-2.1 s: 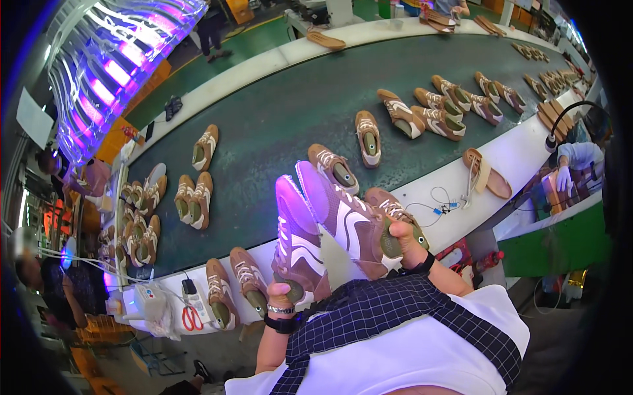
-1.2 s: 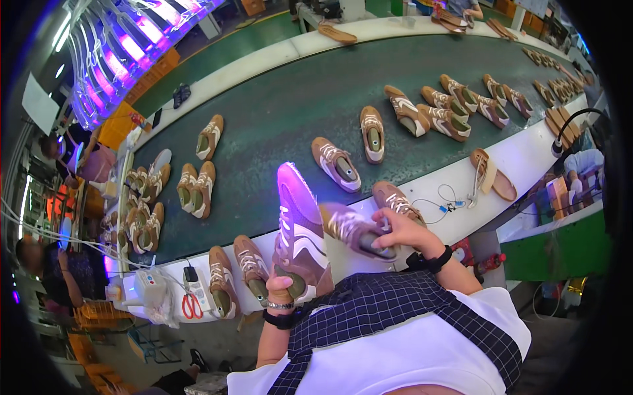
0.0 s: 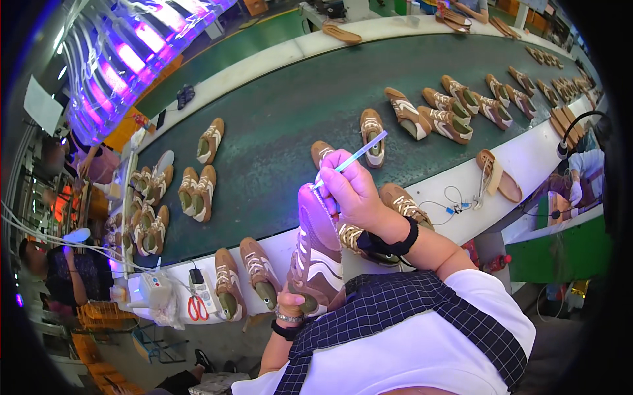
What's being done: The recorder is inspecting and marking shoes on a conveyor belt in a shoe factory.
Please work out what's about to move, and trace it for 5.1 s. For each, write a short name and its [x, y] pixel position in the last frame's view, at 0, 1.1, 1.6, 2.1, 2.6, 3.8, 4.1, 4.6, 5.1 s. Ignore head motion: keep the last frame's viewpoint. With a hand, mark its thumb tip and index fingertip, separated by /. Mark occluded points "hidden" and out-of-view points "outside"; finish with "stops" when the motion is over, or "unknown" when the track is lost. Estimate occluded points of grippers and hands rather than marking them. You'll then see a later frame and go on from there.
brown sneaker with white stripes: [316, 252] [324, 246] [325, 246] [325, 243] [327, 242] stops
light blue marking pen: [349, 161] [370, 162] [371, 167] [373, 172] [376, 173] [383, 174] [384, 177] [387, 177] [380, 174]
left hand: [298, 299]/[318, 257] [303, 286]/[323, 248] [303, 285]/[326, 250] [305, 283]/[326, 248] [306, 281]/[326, 247] [309, 280]/[332, 245] [309, 279]/[332, 247] [311, 280]/[328, 243] [311, 285]/[324, 246]
right hand: [325, 172]/[323, 176] [343, 170]/[343, 174] [346, 176]/[345, 179] [348, 182]/[348, 184] [351, 184]/[351, 188] [362, 186]/[361, 190] [362, 189]/[362, 193] [364, 185]/[363, 186] [356, 183]/[355, 186]

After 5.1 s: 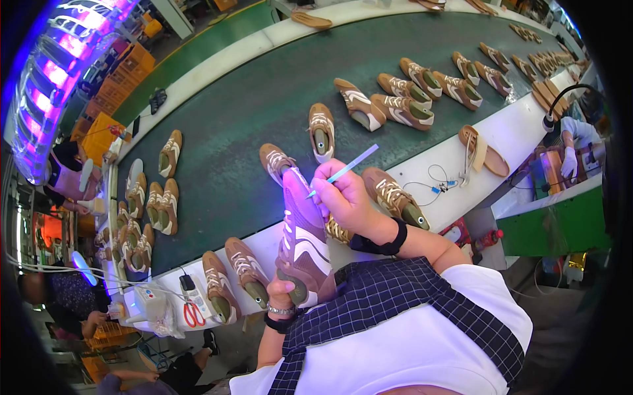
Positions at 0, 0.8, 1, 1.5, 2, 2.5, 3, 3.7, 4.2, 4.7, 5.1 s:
brown sneaker with white stripes: [305, 240] [297, 243] [286, 213] [316, 224] [268, 221] [282, 224] [287, 220] [274, 227] [197, 187] [193, 170] [193, 170]
brown sneaker with white stripes: [343, 232] [347, 216] [340, 190] [358, 208] [371, 174] [362, 185] [365, 182] [363, 178] [360, 211] [271, 95] [271, 95]
brown sneaker with white stripes: [321, 132] [321, 132] [321, 132] [321, 132] [321, 132] [321, 132] [321, 132] [321, 132] [321, 132] [321, 132] [316, 150]
light blue marking pen: [342, 171] hidden hidden hidden hidden hidden hidden hidden hidden hidden [337, 154]
left hand: [289, 285]/[299, 243] [290, 271]/[287, 243] [284, 265]/[273, 222] [296, 233]/[315, 216] [241, 231]/[249, 209] [254, 235]/[263, 219] [260, 229]/[268, 215] [256, 234]/[262, 220] [181, 203]/[198, 186] [271, 193]/[263, 198] [269, 192]/[263, 184]
right hand: [317, 183]/[317, 185] [370, 232]/[359, 210] [377, 224]/[362, 187] [370, 195]/[347, 201] [385, 162]/[372, 152] [373, 174]/[360, 161] [374, 172]/[362, 159] [367, 176]/[361, 165] [366, 198]/[349, 202] [297, 139]/[313, 128] [327, 163]/[318, 161]

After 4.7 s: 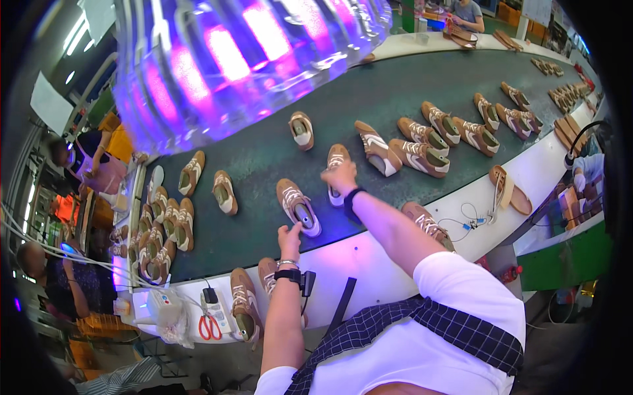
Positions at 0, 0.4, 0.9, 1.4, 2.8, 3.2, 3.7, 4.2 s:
brown sneaker with white stripes: [298, 206] [305, 207] [389, 248] [410, 240] [410, 240] [423, 241] [411, 249] [418, 241]
brown sneaker with white stripes: [338, 170] [345, 193] [414, 237] [424, 229] [401, 251] stops
light blue marking pen: hidden [367, 191] hidden hidden [430, 244] [438, 183] [414, 164] [417, 169]
left hand: [300, 222]/[291, 226] [299, 221]/[293, 212] [333, 304]/[338, 271] [342, 298]/[348, 263] [355, 303]/[347, 261] [361, 305]/[358, 263] [362, 311]/[359, 272] [365, 308]/[363, 268]
right hand: [329, 173]/[345, 163] [357, 198]/[348, 196] [453, 266]/[423, 238] [466, 255]/[433, 224] [420, 248]/[418, 239] [421, 183]/[407, 181] [391, 177]/[386, 184] [395, 183]/[392, 189]

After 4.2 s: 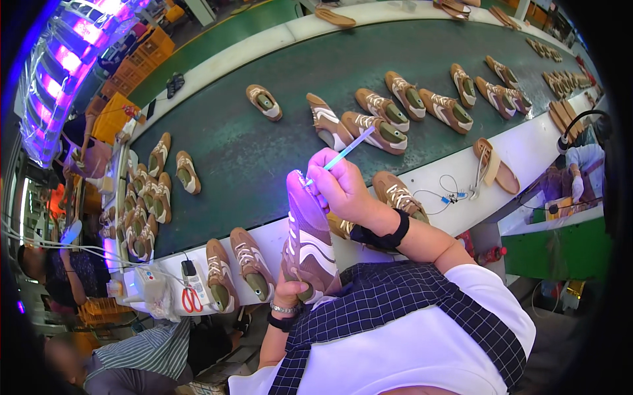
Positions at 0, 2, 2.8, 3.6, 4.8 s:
brown sneaker with white stripes: [309, 239] hidden [324, 233] [328, 231] [334, 231]
light blue marking pen: [340, 155] [361, 163] [370, 163] [375, 174] [376, 160]
right hand: [312, 170]/[310, 175] [337, 178]/[336, 185] [348, 176]/[347, 185] [352, 185]/[350, 191] [354, 170]/[351, 175]

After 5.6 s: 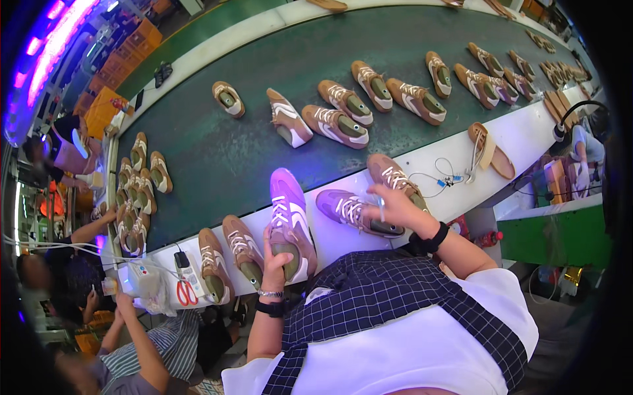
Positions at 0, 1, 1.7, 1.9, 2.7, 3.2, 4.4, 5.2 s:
brown sneaker with white stripes: [292, 225] [308, 209] [279, 204] [281, 204] [283, 216] [270, 192] [199, 160] [199, 160]
brown sneaker with white stripes: [358, 213] [360, 200] [371, 170] [370, 172] [368, 179] [349, 167] [296, 70] [296, 70]
brown sneaker with white stripes: [289, 118] [289, 118] [289, 118] [289, 118] [289, 118] [289, 118] [276, 122] [268, 146]
brown sneaker with white stripes: [334, 125] [334, 125] [334, 125] [334, 125] [334, 125] [334, 125] [319, 129] [313, 160]
light blue marking pen: [382, 209] hidden hidden hidden hidden hidden [327, 152] [353, 159]
left hand: [289, 255]/[278, 223] [284, 222]/[310, 207] [262, 213]/[267, 199] [266, 212]/[270, 199] [275, 219]/[280, 200] [258, 194]/[276, 181] [284, 137]/[259, 141] [298, 169]/[315, 160]
right hand: [366, 212]/[371, 191] [380, 188]/[349, 182] [391, 154]/[377, 147] [388, 156]/[376, 151] [386, 164]/[368, 157] [368, 156]/[351, 152] [335, 148]/[337, 139] [341, 154]/[344, 154]

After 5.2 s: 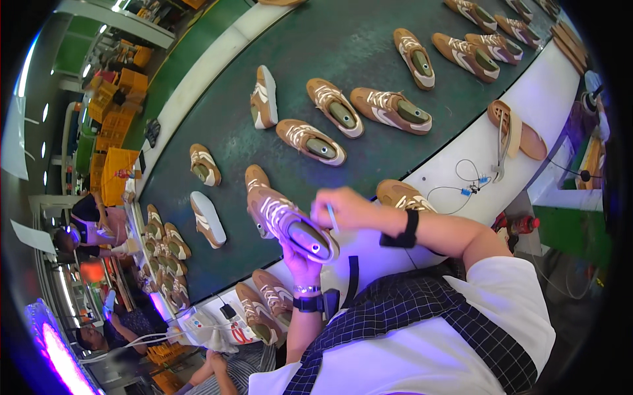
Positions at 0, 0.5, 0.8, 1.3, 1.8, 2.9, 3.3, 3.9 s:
brown sneaker with white stripes: [292, 225] [309, 273] [300, 266] [311, 278] [318, 277] [321, 274] [306, 251] [311, 251]
brown sneaker with white stripes: [311, 142] [312, 164] [333, 235] [362, 261] [369, 271] [395, 256] [406, 212] hidden
left hand: [278, 240]/[297, 219] [301, 289]/[324, 269] [284, 289]/[312, 257] [335, 301]/[339, 265] [334, 298]/[348, 266] [307, 307]/[341, 276] [291, 280]/[292, 254] [298, 274]/[299, 252]
right hand: [315, 220]/[322, 213] [317, 167]/[318, 160] [370, 249]/[347, 217] [412, 297]/[386, 241] [418, 306]/[394, 251] [426, 252]/[386, 236] [419, 210]/[405, 189] unknown

